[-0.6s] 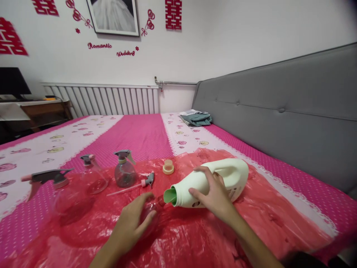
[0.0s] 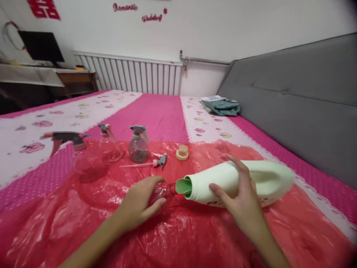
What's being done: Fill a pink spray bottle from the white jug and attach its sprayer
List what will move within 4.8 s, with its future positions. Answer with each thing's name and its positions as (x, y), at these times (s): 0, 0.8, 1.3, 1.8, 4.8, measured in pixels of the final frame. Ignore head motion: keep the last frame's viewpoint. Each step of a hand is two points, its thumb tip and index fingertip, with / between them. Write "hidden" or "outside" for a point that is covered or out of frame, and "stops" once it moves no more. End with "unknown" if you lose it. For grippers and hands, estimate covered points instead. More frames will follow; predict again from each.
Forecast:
white detergent jug with green spout: (239, 183) (242, 185) (242, 188) (239, 187) (224, 159)
clear pink bottle without sprayer: (159, 194) (164, 198) (165, 199) (165, 199) (160, 195)
left hand: (163, 196)/(165, 183) (171, 199)/(171, 187) (172, 201)/(172, 187) (173, 201)/(172, 188) (166, 194)/(168, 183)
right hand: (213, 180)/(226, 159) (218, 193)/(237, 177) (219, 195)/(240, 181) (214, 195)/(239, 180) (274, 159)/(258, 126)

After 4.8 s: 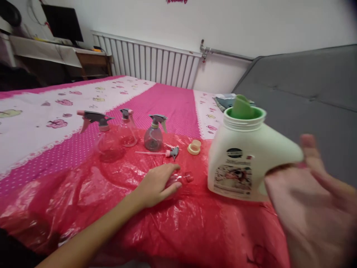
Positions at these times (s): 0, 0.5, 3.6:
white detergent jug with green spout: (245, 156) (239, 136) (224, 149)
clear pink bottle without sprayer: (173, 182) (171, 175) (170, 167)
left hand: (180, 181)/(180, 172) (174, 178)/(176, 166) (179, 161)/(177, 157)
right hand: (308, 162)/(290, 128) (290, 113)/(279, 104) (216, 134)/(221, 127)

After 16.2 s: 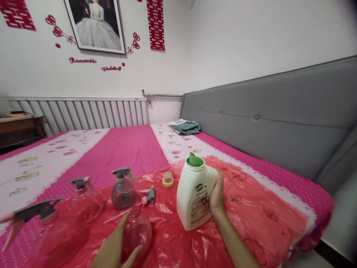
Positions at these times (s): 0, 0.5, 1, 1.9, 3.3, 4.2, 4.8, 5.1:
white detergent jug with green spout: hidden (198, 191) (202, 190) (208, 189) stops
clear pink bottle without sprayer: (137, 232) (139, 234) (142, 235) (144, 237) stops
left hand: (136, 243)/(128, 210) (140, 241)/(130, 213) (141, 250)/(133, 214) (144, 253)/(135, 233) (129, 244)/(136, 225) (129, 241)/(153, 224) (130, 244)/(150, 225) (129, 246)/(151, 225)

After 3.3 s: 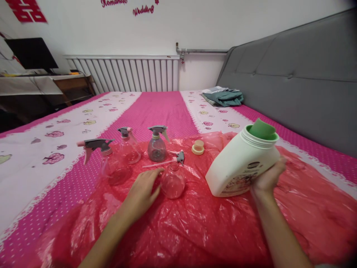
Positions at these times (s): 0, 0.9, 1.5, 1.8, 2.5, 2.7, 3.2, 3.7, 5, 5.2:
left hand: (159, 183)/(164, 172) (159, 182)/(182, 176) (160, 184)/(178, 176) (159, 185)/(179, 176) (162, 183)/(179, 176) (161, 182)/(179, 175) (165, 188)/(179, 175) stops

